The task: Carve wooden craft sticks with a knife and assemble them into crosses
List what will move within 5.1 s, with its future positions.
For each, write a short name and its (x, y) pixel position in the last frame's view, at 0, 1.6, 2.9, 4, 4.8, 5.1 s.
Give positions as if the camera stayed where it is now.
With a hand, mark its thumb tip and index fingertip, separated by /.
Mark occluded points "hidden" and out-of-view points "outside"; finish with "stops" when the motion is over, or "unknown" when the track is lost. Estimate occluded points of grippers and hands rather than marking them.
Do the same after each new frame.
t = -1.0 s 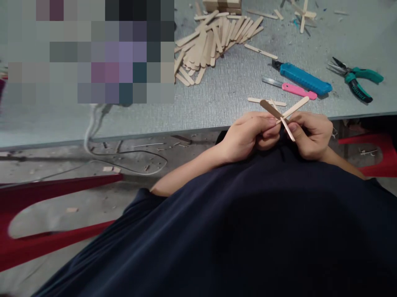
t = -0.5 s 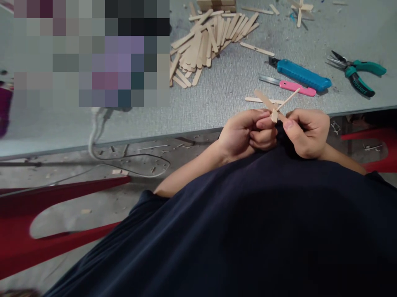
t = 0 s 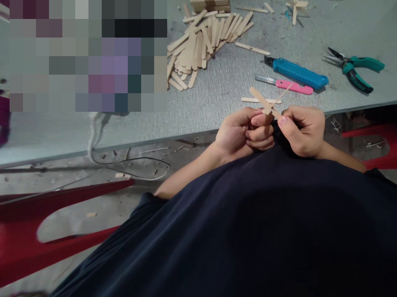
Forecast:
three-stick wooden star: (272, 107) (264, 112) (270, 125) (264, 114) stops
left hand: (267, 110)/(247, 122) (264, 109)/(244, 123) (272, 118)/(260, 129) (265, 112)/(248, 135) (260, 99)/(246, 128) (260, 97)/(246, 128)
right hand: (278, 116)/(289, 134) (264, 122)/(270, 119) (271, 128)/(272, 130) (261, 118)/(286, 140) (261, 113)/(256, 136) (262, 113)/(260, 138)

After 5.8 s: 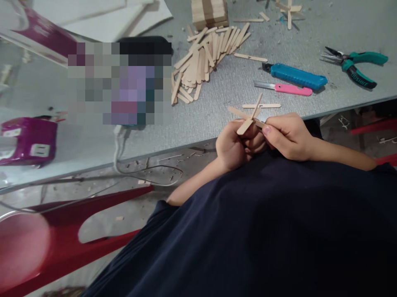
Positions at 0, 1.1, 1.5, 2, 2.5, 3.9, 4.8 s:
three-stick wooden star: (252, 119) hidden outside (246, 24) (246, 22) (273, 30) (267, 13)
left hand: (245, 103)/(237, 137) (231, 77)/(229, 118) (262, 27)/(238, 63) (251, 33)/(247, 60) (256, 28)/(244, 60) (242, 60)/(245, 56) (229, 36)/(224, 41)
right hand: (260, 130)/(276, 146) (267, 94)/(271, 102) (250, 24)/(264, 40) (250, 44)/(263, 56) (248, 44)/(265, 56) (273, 25)/(276, 18) (273, 106)/(276, 106)

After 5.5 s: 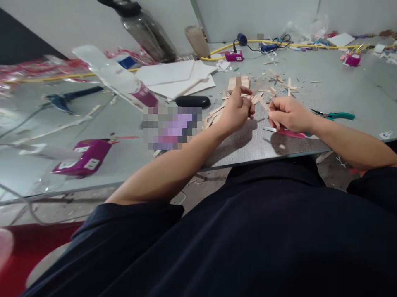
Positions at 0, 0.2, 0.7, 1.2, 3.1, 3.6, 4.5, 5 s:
notched craft stick: (253, 98) (259, 92) (263, 95) (264, 98) hidden (269, 99) (265, 97) (263, 96)
left hand: (247, 101)/(252, 94) (252, 103)/(258, 94) (256, 108)/(263, 102) (256, 114)/(266, 111) unknown
right hand: (265, 124)/(274, 124) (265, 117)/(274, 121) (263, 115)/(271, 119) (258, 110)/(272, 113) (254, 108)/(272, 116) (260, 108)/(272, 118) (261, 104)/(273, 113) (262, 104)/(273, 115)

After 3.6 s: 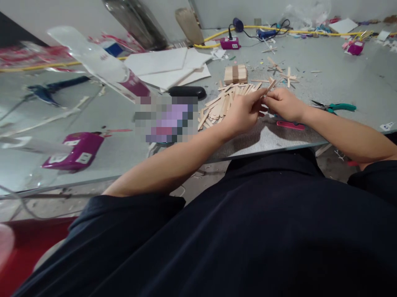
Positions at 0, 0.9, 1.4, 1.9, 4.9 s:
notched craft stick: (265, 99) (265, 96) (264, 95) (261, 119) (259, 119)
notched craft stick: (267, 90) (263, 88) (261, 87) (257, 112) (254, 113)
right hand: (258, 99)/(271, 109) (259, 95)/(272, 104) (260, 95)/(272, 106) (259, 111)/(269, 114) unknown

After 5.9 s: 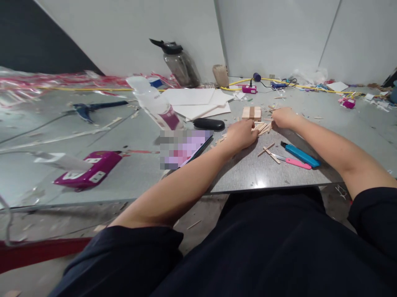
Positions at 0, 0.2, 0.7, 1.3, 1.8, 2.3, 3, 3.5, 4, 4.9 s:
notched craft stick: (272, 155) (272, 155) (272, 155) (272, 155) (272, 155) (272, 155) (272, 155) (270, 158) (274, 163) (276, 165)
notched craft stick: (266, 150) (266, 150) (266, 150) (266, 150) (266, 150) (266, 150) (266, 150) (268, 149) (277, 154) (279, 157)
plain craft stick: hidden (269, 126) (275, 130) (282, 167) (282, 167) (280, 171) stops
pink-handled knife: (293, 162) (293, 162) (293, 162) (293, 162) (288, 158) (293, 151) (294, 170) (301, 163) (309, 152) (307, 155)
left hand: (257, 131)/(253, 130) (265, 137)/(266, 132) (273, 132)/(271, 132) (276, 178)/(269, 189) (272, 175)/(274, 180) (269, 174)/(267, 178) (264, 157)/(260, 152) (259, 154)/(259, 157) (263, 167)/(266, 168) (266, 167)/(267, 167)
right hand: (272, 127)/(273, 120) (271, 125)/(273, 119) (277, 130)/(278, 133) (290, 160)/(290, 156) (290, 159)/(291, 162) (298, 150)/(294, 153) (288, 174)/(290, 175) (289, 163)/(291, 168) (283, 153)/(282, 151) (285, 150)/(282, 149)

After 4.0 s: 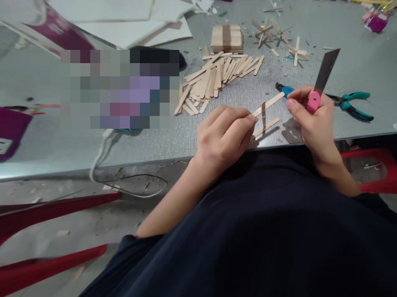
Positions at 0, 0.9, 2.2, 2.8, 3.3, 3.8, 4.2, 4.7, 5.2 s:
notched craft stick: (264, 118) (266, 120) (268, 113) (266, 113) (267, 118) (268, 118) (253, 103) (249, 103) (256, 114)
notched craft stick: (268, 104) (270, 109) (267, 108) (265, 108) (265, 116) (267, 114) (253, 96) (251, 95) (260, 106)
plain craft stick: (267, 126) (267, 126) (267, 126) (267, 126) (267, 126) (267, 126) (267, 126) (267, 126) (270, 140)
pink-handled knife: (315, 98) (311, 102) (314, 97) (312, 97) (311, 104) (309, 106) (309, 111) (279, 120) (285, 128)
left hand: (249, 123)/(252, 124) (252, 123)/(254, 123) (266, 132)/(264, 131) (265, 130)/(265, 131) (267, 131)/(266, 134) (269, 130)/(267, 136) (260, 116)/(257, 130) (250, 117)/(246, 127) (260, 140)/(259, 141)
right hand: (275, 103)/(274, 100) (278, 96)/(275, 97) (282, 92)/(277, 95) (281, 96)/(277, 97) (283, 97)/(279, 98) (283, 102)/(275, 103) (286, 105)/(288, 104) (274, 126)/(279, 133) (280, 134)/(288, 138)

